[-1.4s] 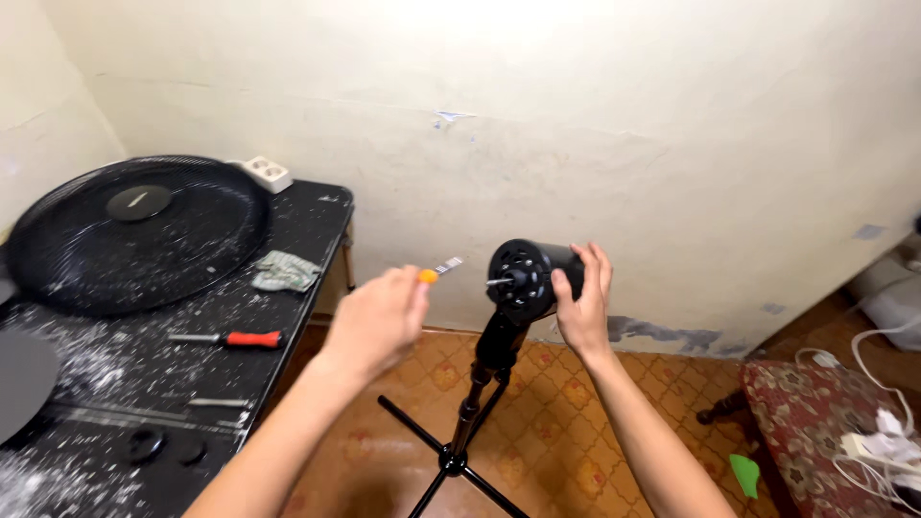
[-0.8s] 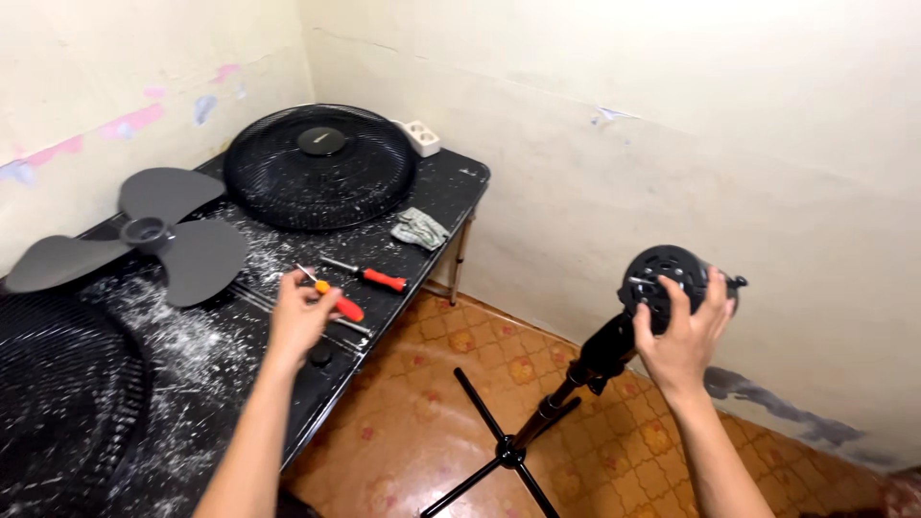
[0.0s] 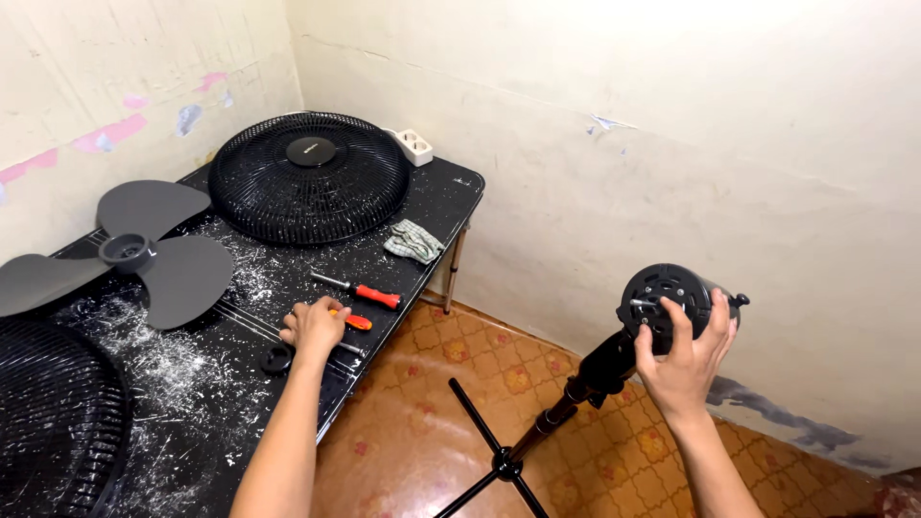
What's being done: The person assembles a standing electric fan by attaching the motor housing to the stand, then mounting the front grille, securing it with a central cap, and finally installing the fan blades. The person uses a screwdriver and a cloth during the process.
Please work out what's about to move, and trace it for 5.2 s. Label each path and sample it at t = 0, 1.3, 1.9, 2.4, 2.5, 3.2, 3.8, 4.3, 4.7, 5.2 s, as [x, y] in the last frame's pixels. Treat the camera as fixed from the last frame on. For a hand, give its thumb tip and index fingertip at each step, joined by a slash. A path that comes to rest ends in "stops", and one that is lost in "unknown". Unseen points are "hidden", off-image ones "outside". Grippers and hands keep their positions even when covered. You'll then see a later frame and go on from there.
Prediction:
black fan stand with motor: [606, 366] [623, 351] [623, 351] [624, 363] [624, 365] [626, 368] [628, 362] [618, 367] [622, 369] [620, 380]
left hand: [347, 311]/[338, 310] [626, 379]/[622, 336] [644, 371]/[604, 320] [637, 371]/[627, 331] [631, 379]/[625, 334] [677, 302]/[677, 273] [636, 339]/[614, 273] [649, 353]/[630, 324] [651, 358]/[637, 328] [656, 368]/[649, 334]
right hand: [643, 330]/[667, 299] [670, 337]/[729, 311] [676, 335]/[684, 313] [621, 352]/[630, 336] [617, 355]/[622, 340] [602, 362]/[612, 351] [700, 323]/[686, 303] [662, 334]/[653, 318] [665, 341]/[656, 325] [636, 379]/[649, 347]

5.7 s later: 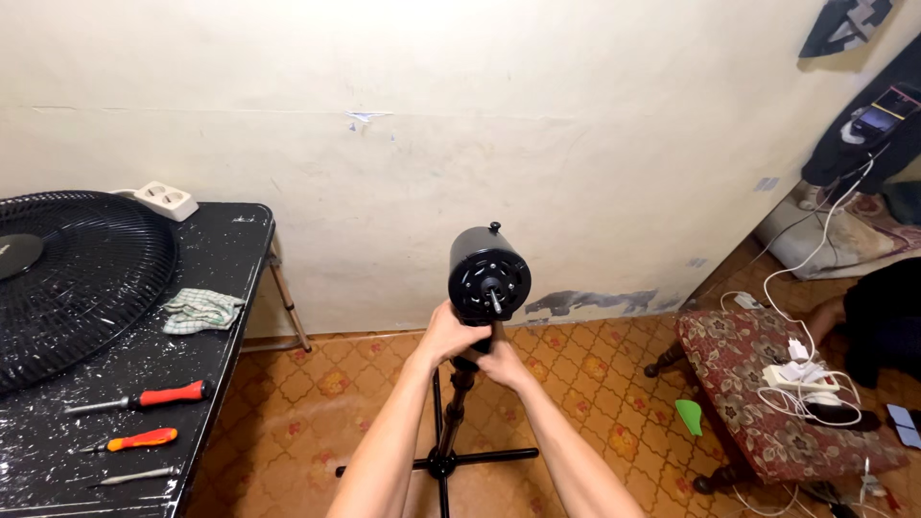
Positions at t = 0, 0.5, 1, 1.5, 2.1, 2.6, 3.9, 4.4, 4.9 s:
left hand: [490, 326]/[480, 303] [480, 335]/[473, 303] [480, 333]/[454, 300] [473, 334]/[447, 301] [472, 343]/[464, 313] [480, 345]/[475, 312] [205, 359]/[207, 350] [85, 406]/[94, 392] [64, 424]/[66, 413]
right hand: [461, 351]/[479, 321] [463, 350]/[477, 314] [465, 363]/[468, 324] [459, 361]/[456, 332] [452, 357]/[460, 326] [461, 353]/[477, 319] [345, 392]/[332, 368] [356, 373]/[343, 349] [363, 357]/[352, 334]

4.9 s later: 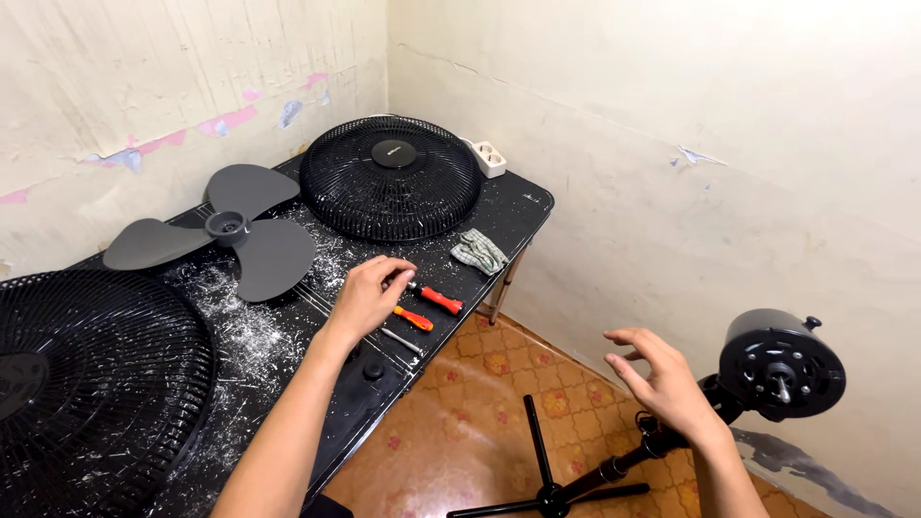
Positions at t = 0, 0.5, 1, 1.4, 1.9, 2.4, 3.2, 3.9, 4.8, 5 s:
black fan grille with open centre hub: [29, 383] [29, 383] [29, 383] [29, 383] [29, 383] [29, 383] [29, 383] outside outside [48, 232]
left hand: [410, 276]/[411, 269] [338, 274]/[336, 269] [284, 262]/[292, 250] [416, 269]/[422, 260] [476, 281]/[482, 274] [337, 273]/[341, 264] outside outside outside outside
right hand: [609, 360]/[607, 336] [523, 327]/[516, 313] [542, 323]/[541, 303] [741, 331]/[768, 303] [708, 339]/[729, 304] [521, 314]/[516, 271] [228, 333]/[224, 303] [221, 304]/[250, 296] [266, 263]/[286, 232] [339, 242]/[356, 203]

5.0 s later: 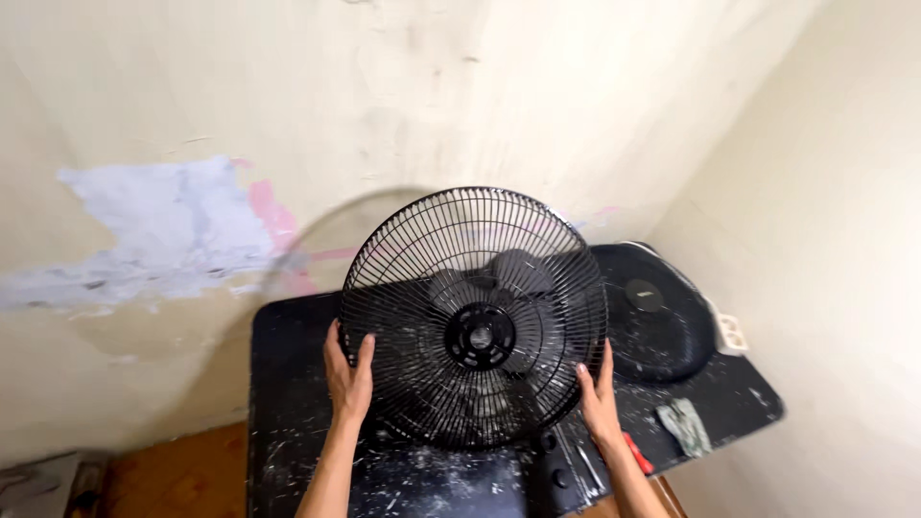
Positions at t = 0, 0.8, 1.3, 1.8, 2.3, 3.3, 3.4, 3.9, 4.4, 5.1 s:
black fan grille with open centre hub: [478, 331] [639, 366] [693, 375] [845, 448] outside outside outside outside outside outside
left hand: [368, 336]/[334, 319] [491, 308]/[501, 295] [552, 322]/[546, 298] [657, 325]/[670, 335] [802, 412]/[843, 441] outside outside outside [673, 434]/[677, 423] [664, 431]/[665, 415]
right hand: [581, 366]/[605, 338] [796, 410]/[743, 389] [819, 451]/[806, 432] outside outside outside outside outside outside outside

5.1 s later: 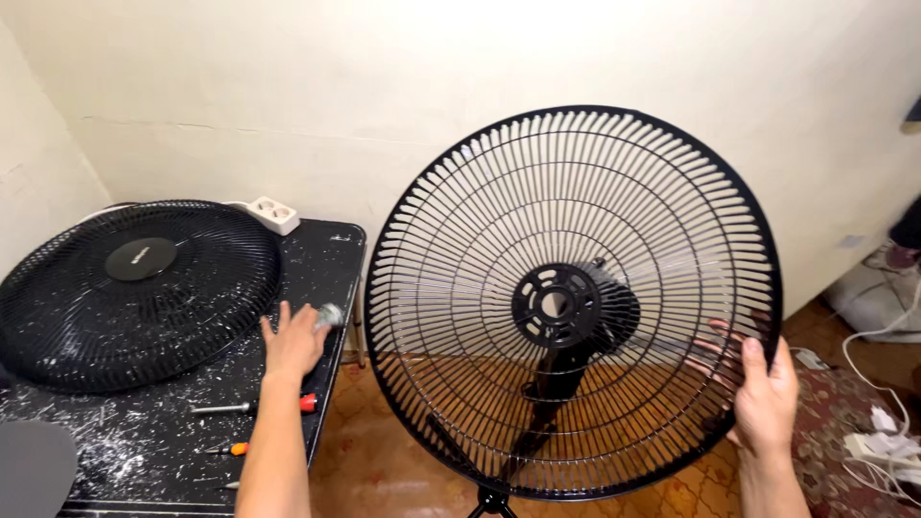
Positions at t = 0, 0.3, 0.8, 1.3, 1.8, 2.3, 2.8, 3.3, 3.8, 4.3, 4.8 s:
black fan grille with open centre hub: [557, 304] [543, 305] [539, 316] [543, 293] [583, 259] [581, 255] [592, 276] [587, 279] [591, 261] [567, 246] [608, 233]
green and white checked cloth: [327, 317] [290, 252] [482, 175] [754, 244] [632, 429] [724, 252] [508, 118] [535, 104] [437, 274] [623, 393] [480, 176]
left hand: [326, 325]/[313, 312] [298, 237]/[280, 255] [497, 184]/[466, 160] [722, 278]/[754, 244] [603, 415]/[632, 421] [721, 283]/[771, 258] [498, 151]/[542, 119] [506, 148]/[538, 129] [423, 316]/[449, 288] [611, 430]/[636, 419] [475, 208]/[484, 160]
right hand: [752, 339]/[740, 326] [745, 337]/[731, 319] [748, 348]/[734, 323] [783, 344]/[738, 326] [815, 329]/[780, 307] [837, 342]/[791, 315] [841, 362]/[803, 336] [843, 363]/[808, 337] [838, 343]/[809, 321] [807, 323]/[772, 301] [838, 342]/[810, 310]

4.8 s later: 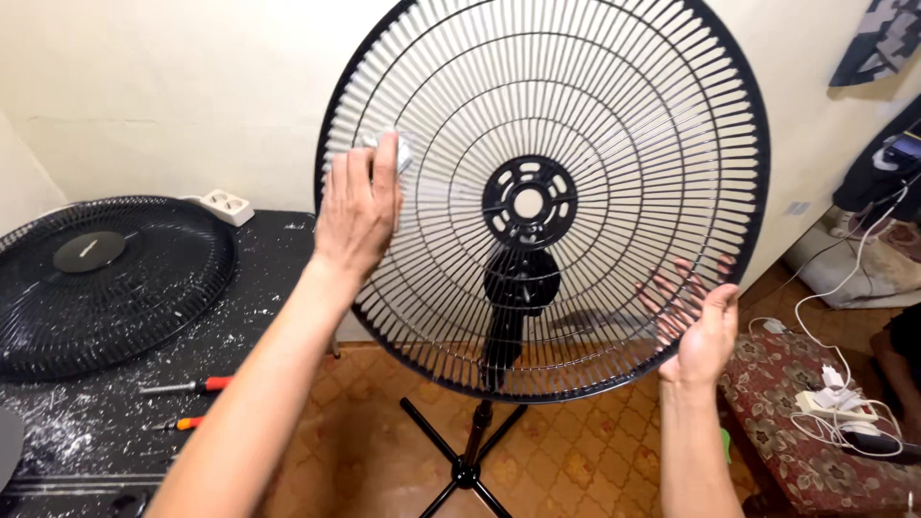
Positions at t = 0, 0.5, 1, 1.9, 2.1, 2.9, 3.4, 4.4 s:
black fan grille with open centre hub: [530, 203] [495, 210] [519, 210] [479, 226] [470, 232] [512, 232] [513, 258] [491, 277]
green and white checked cloth: [390, 151] [555, 141] [560, 230] [586, 159] [658, 214] [343, 292] [225, 319] [204, 345]
left hand: [387, 181]/[386, 133] [542, 178]/[567, 141] [559, 283]/[585, 255] [580, 191]/[585, 155] [637, 230]/[659, 201] [316, 319]/[338, 297] [233, 336]/[249, 317] [270, 286]/[287, 269]
right hand: [735, 288]/[713, 262] [711, 286]/[682, 263] [731, 290]/[699, 263] [693, 278]/[660, 262] [684, 274]/[653, 257] [725, 273]/[701, 260] [718, 303]/[689, 288] [686, 293]/[660, 278]

